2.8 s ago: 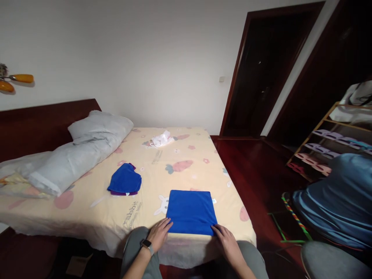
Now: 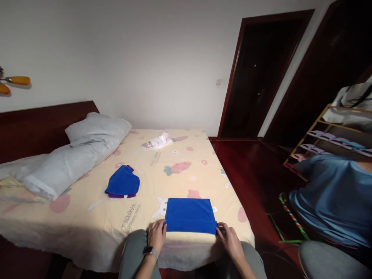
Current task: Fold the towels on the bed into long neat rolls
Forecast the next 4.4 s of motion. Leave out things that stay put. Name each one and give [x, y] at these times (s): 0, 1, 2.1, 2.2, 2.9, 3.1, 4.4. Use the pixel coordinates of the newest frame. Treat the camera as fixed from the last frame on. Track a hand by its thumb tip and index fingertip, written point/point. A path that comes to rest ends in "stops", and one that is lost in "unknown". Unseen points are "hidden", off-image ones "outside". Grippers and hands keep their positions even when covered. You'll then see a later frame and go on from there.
left hand: [164, 224]/[166, 222] [190, 240]/[193, 224] [165, 230]/[172, 221] [165, 227]/[171, 220] [167, 221]/[166, 221] [169, 223]/[168, 219] [170, 229]/[178, 216]
right hand: [217, 228]/[217, 226] [204, 238]/[198, 223] [217, 231]/[211, 220] [217, 229]/[211, 220] [218, 225]/[216, 220] [218, 224]/[216, 220] [214, 231]/[209, 219]

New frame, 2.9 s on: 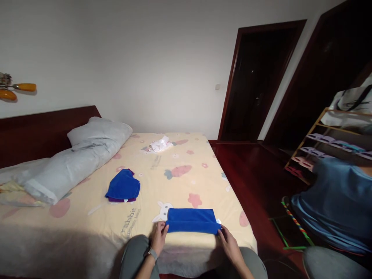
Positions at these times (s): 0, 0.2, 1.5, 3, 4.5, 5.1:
blue towel: [192, 220] [192, 220] [192, 222] [192, 212] [192, 216] [192, 216]
left hand: [167, 225]/[166, 226] [169, 228]/[168, 224] [171, 234]/[179, 221] [174, 206]/[171, 211] [184, 224]/[187, 210] [170, 221]/[177, 212]
right hand: [219, 230]/[218, 225] [219, 229]/[217, 225] [216, 236]/[210, 223] [213, 211]/[215, 218] [204, 225]/[199, 211] [214, 223]/[205, 213]

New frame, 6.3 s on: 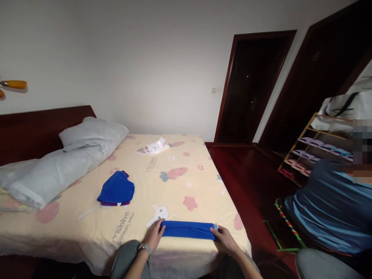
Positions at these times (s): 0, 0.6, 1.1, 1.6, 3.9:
left hand: [164, 227]/[166, 220] [196, 241]/[198, 224] [173, 233]/[177, 218] [163, 235]/[174, 228] unknown

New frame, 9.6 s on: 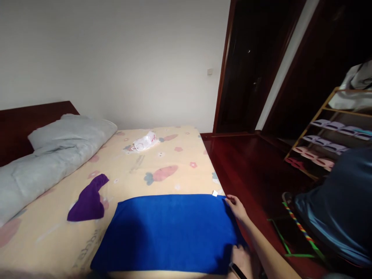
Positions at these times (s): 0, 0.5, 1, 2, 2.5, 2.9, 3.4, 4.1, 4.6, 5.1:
blue towel: [173, 232] [187, 238] [167, 237] [140, 238] outside hidden hidden [158, 248] [173, 228] [168, 222]
right hand: [226, 199]/[226, 198] [236, 194]/[233, 193] [184, 192]/[181, 193] [127, 198]/[129, 200] [129, 234]/[136, 227] unknown

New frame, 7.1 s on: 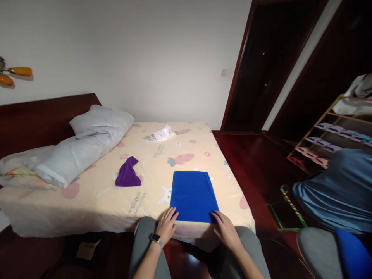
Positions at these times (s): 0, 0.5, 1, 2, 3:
left hand: [171, 223]/[179, 212] [171, 218]/[177, 214] [171, 211]/[173, 210] [170, 208]/[171, 208] [166, 208]/[168, 206]
right hand: [218, 226]/[212, 213] [220, 224]/[212, 216] [219, 215]/[217, 213] [219, 213]/[220, 213] [221, 213]/[221, 213]

